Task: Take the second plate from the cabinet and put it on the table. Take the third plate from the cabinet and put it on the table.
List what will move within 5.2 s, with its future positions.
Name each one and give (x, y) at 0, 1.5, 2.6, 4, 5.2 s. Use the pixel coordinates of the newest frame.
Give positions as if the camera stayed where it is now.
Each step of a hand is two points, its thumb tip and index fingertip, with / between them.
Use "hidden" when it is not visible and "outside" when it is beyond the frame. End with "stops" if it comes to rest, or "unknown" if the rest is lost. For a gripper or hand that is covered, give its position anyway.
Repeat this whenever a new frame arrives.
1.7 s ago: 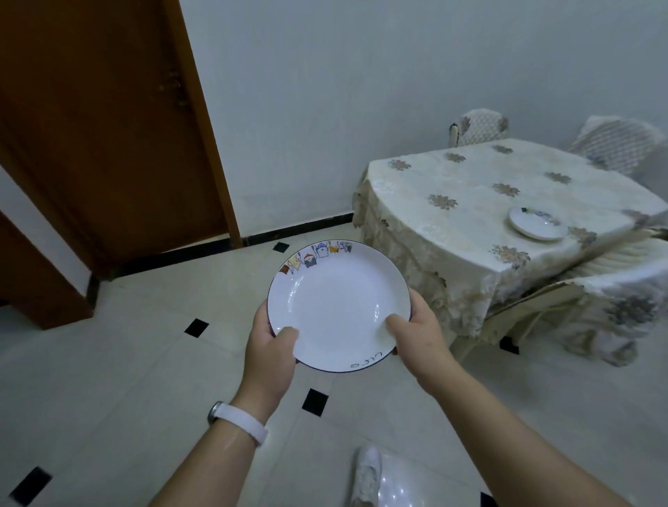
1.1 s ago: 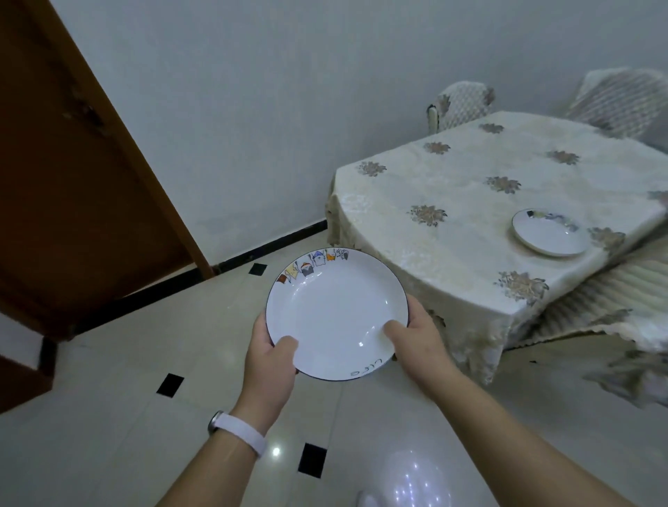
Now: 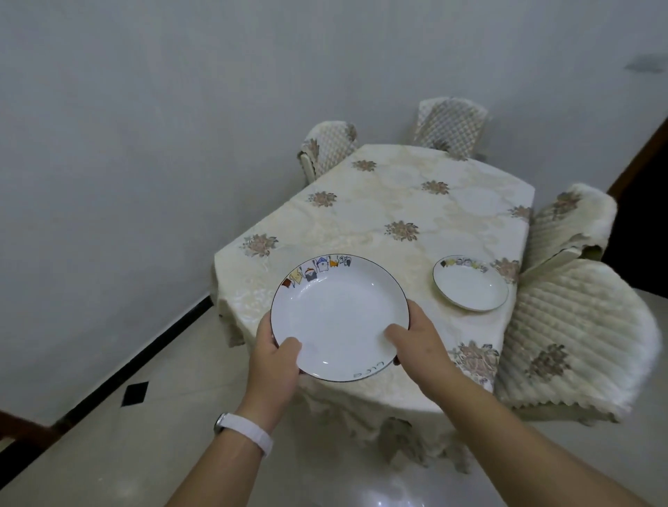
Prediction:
white plate with cartoon cats: (340, 318) (386, 225) (393, 249) stops
left hand: (295, 346)/(295, 305) (356, 229)/(362, 212) (367, 248)/(373, 242) (349, 243)/(359, 239) outside/(510, 492)
right hand: (390, 332)/(381, 306) (410, 241)/(413, 230) (409, 268)/(415, 257) (393, 264)/(408, 264) outside

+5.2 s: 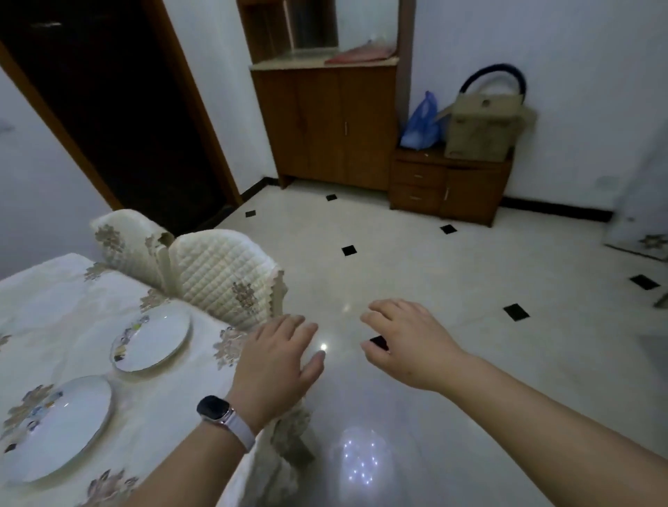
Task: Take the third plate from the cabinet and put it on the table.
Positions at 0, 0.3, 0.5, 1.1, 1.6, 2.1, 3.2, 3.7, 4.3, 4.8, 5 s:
left hand: (319, 352)/(310, 332) (388, 319)/(380, 303) (413, 299)/(407, 287) (423, 209)/(423, 211) (487, 190)/(488, 192) (587, 169)/(591, 170) outside outside outside outside outside
right hand: (364, 343)/(362, 315) (436, 324)/(436, 301) (458, 304)/(462, 289) (467, 219)/(477, 214) (530, 206)/(544, 204) (638, 180)/(648, 181) outside outside outside outside outside

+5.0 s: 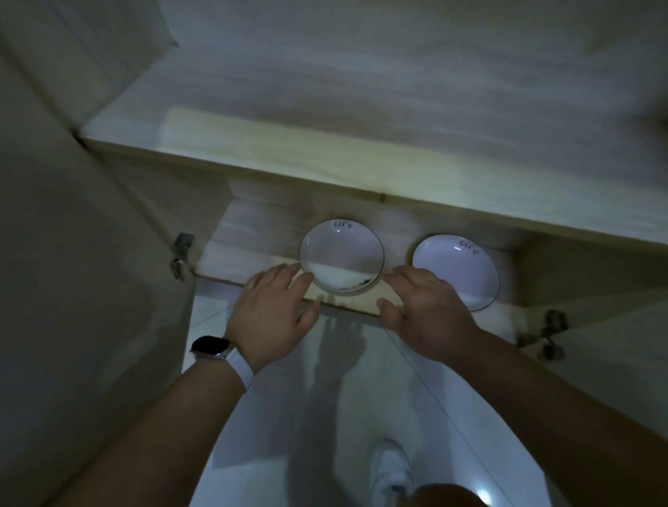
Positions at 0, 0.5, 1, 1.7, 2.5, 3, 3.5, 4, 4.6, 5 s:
white plate with cartoon cats: (341, 256) (341, 256) (341, 257) (341, 278) (299, 417) hidden hidden hidden hidden hidden
left hand: (314, 306)/(304, 281) (315, 277)/(294, 265) (315, 260)/(303, 252) (308, 288)/(305, 264) (221, 480)/(208, 397) unknown
right hand: (384, 304)/(390, 284) (376, 278)/(382, 272) (369, 261)/(376, 253) (374, 289)/(375, 274) (391, 415)/(382, 357) unknown

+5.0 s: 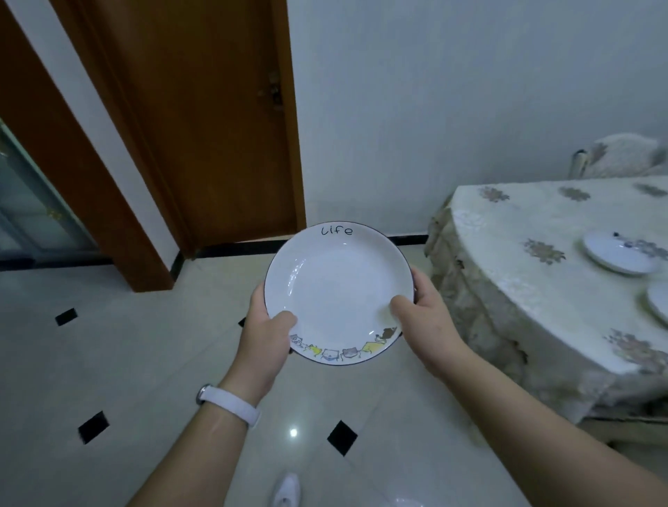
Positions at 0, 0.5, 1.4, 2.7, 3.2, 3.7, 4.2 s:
white plate with cartoon cats: (339, 293) (316, 217) (425, 175) (470, 126) (489, 129) (534, 131) (557, 148)
left hand: (291, 320)/(291, 279) (281, 232)/(284, 202) (394, 177)/(407, 158) (447, 122)/(461, 111) (467, 121)/(482, 113) (513, 123)/(530, 112) (540, 140)/(558, 128)
right hand: (397, 307)/(383, 268) (354, 231)/(350, 199) (452, 190)/(458, 167) (477, 128)/(485, 115) (494, 133)/(503, 123) (543, 135)/(552, 129) (561, 151)/(575, 146)

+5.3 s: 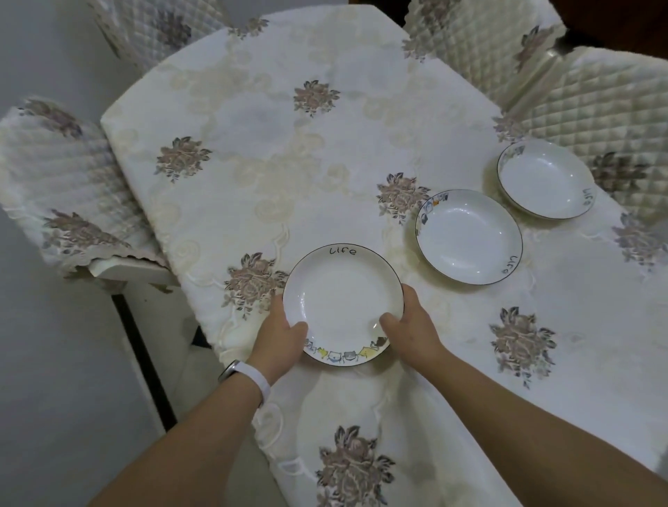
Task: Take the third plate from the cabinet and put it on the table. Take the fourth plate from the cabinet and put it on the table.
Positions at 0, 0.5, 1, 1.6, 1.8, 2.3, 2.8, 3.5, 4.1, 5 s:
white plate with cartoon cats: (343, 304) (347, 311) (354, 293) (354, 293) (354, 293) (354, 293) (354, 293) hidden hidden hidden
left hand: (299, 327)/(298, 296) (306, 332)/(297, 314) (290, 347)/(283, 319) (357, 420)/(364, 374) (410, 474)/(416, 418) outside outside outside outside outside
right hand: (386, 317)/(390, 288) (390, 321)/(393, 300) (413, 330)/(413, 312) (444, 442)/(457, 393) (496, 487)/(507, 428) outside outside outside outside outside

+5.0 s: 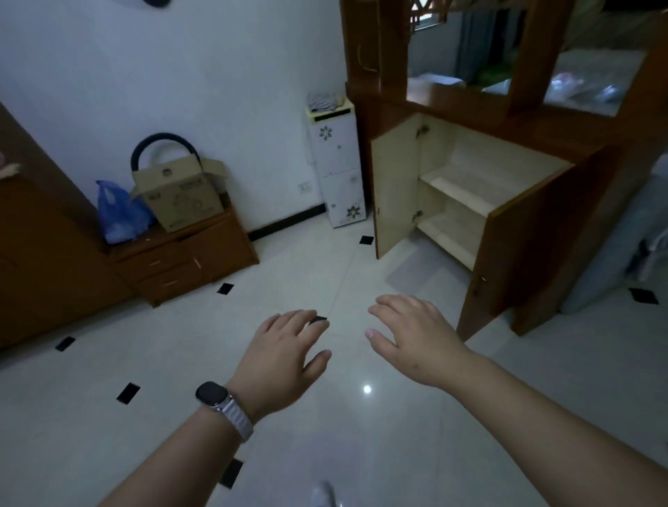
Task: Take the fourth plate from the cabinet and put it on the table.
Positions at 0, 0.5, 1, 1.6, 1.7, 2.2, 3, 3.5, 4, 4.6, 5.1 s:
left hand: (327, 351)/(325, 323) (365, 273)/(365, 256) (334, 201)/(338, 196) (372, 171)/(375, 169) (380, 164)/(383, 163) (408, 144)/(413, 139) (429, 134)/(437, 138) (452, 162)/(460, 167) (467, 223)/(473, 226) (476, 257)/(482, 257) (492, 258)/(492, 255)
right hand: (369, 329)/(369, 307) (401, 265)/(406, 259) (368, 201)/(378, 199) (402, 176)/(410, 175) (407, 169)/(414, 168) (431, 142)/(439, 144) (441, 143)/(451, 148) (459, 178)/(470, 183) (479, 230)/(488, 235) (492, 273)/(500, 276) (509, 277)/(510, 281)

